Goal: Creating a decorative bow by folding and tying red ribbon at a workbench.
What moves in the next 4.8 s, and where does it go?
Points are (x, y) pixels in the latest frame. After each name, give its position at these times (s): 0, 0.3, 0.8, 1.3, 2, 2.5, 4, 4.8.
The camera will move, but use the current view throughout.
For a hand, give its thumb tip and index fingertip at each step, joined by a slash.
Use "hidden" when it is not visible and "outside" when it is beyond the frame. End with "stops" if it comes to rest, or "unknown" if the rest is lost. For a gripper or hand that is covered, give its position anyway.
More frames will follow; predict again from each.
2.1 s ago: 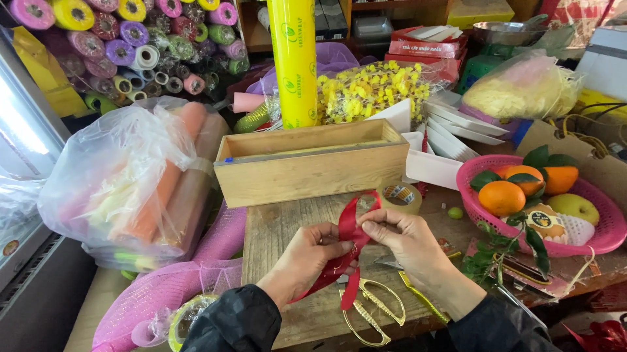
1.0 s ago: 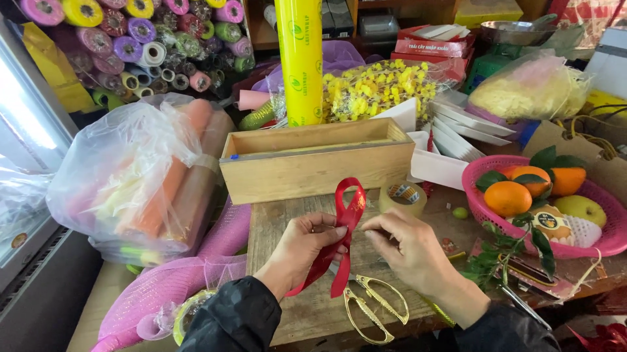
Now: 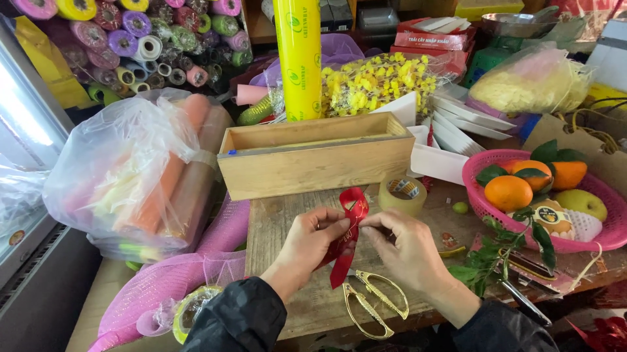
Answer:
red satin ribbon with gold lettering: (350, 230) (350, 233) (352, 227) (361, 223) (367, 237) (408, 207) (370, 256) (373, 255)
left hand: (348, 221)/(350, 223) (346, 223)/(348, 225) (350, 220)/(352, 222) (357, 225)/(360, 226) (365, 230)/(364, 234) (368, 254)/(370, 251) (354, 249)/(357, 223) (349, 252)/(359, 221)
right hand: (364, 231)/(360, 227) (366, 230)/(360, 227) (372, 218)/(355, 222) (369, 229)/(352, 219) (373, 231)/(364, 226) (425, 183)/(420, 180) (374, 238)/(369, 241) (371, 238)/(364, 232)

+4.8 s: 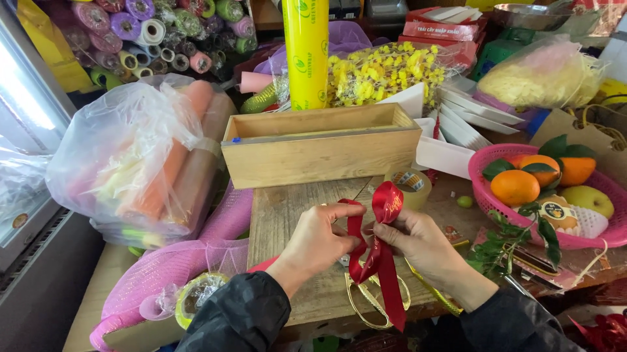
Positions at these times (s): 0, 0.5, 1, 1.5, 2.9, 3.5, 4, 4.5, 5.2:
red satin ribbon with gold lettering: (378, 244) (376, 241) (375, 235) (383, 244) (431, 222) (386, 235) (392, 207) (408, 221) (410, 232)
left hand: (354, 241)/(364, 211) (362, 241)/(369, 206) (365, 234)/(369, 197) (371, 241)/(385, 205) (353, 232)/(359, 186) (365, 234)/(373, 223) unknown
right hand: (376, 228)/(369, 222) (366, 232)/(362, 223) (381, 214)/(372, 216) (375, 228)/(369, 226) (421, 234)/(432, 243) (380, 235)/(370, 225) (391, 221)/(390, 224) (405, 227)/(398, 216) (413, 224)/(404, 221)

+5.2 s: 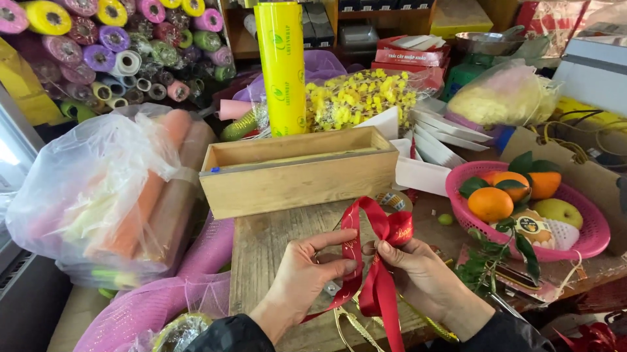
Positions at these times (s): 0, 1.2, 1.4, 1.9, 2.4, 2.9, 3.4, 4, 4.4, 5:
red satin ribbon with gold lettering: (377, 254) (378, 268) (384, 254) (477, 237) (390, 261) (375, 266) (371, 266) (382, 261) (371, 266) (476, 241)
left hand: (355, 266)/(357, 233) (354, 275)/(375, 242) (350, 286)/(360, 219) (353, 233)/(355, 221) (352, 261)/(350, 253) (347, 272)/(352, 241) (344, 270)/(353, 239) (362, 265)/(364, 229) (357, 276)/(376, 238) (316, 267)/(318, 265)
right hand: (381, 245)/(373, 243) (362, 262)/(359, 252) (379, 242)/(378, 256) (478, 228)/(468, 222) (386, 250)/(382, 248) (372, 256)/(372, 258) (361, 259)/(360, 266) (374, 247)/(367, 247) (363, 261)/(356, 261) (452, 256)/(432, 265)

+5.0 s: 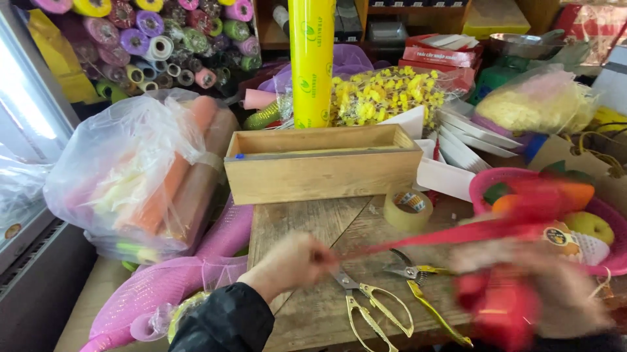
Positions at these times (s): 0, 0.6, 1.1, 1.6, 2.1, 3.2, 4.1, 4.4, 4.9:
red satin ribbon with gold lettering: (505, 249) (393, 289) (387, 294) (397, 273) (397, 264) (391, 252) (390, 254) (391, 251) (383, 255)
left hand: (335, 261)/(337, 259) (343, 236)/(360, 270) (366, 293)/(372, 290) (367, 248)/(373, 242) (361, 259)/(368, 259) (364, 267)/(369, 225) (362, 262)/(366, 219) (362, 261)/(367, 219) (355, 259)/(365, 219)
right hand: (476, 263)/(454, 270) (430, 295)/(413, 280) (421, 281)/(413, 272) (423, 265)/(422, 249) (395, 269)/(399, 263) (390, 249)/(380, 249) (390, 250)/(387, 247) (389, 249)/(383, 246) (376, 252)/(373, 249)

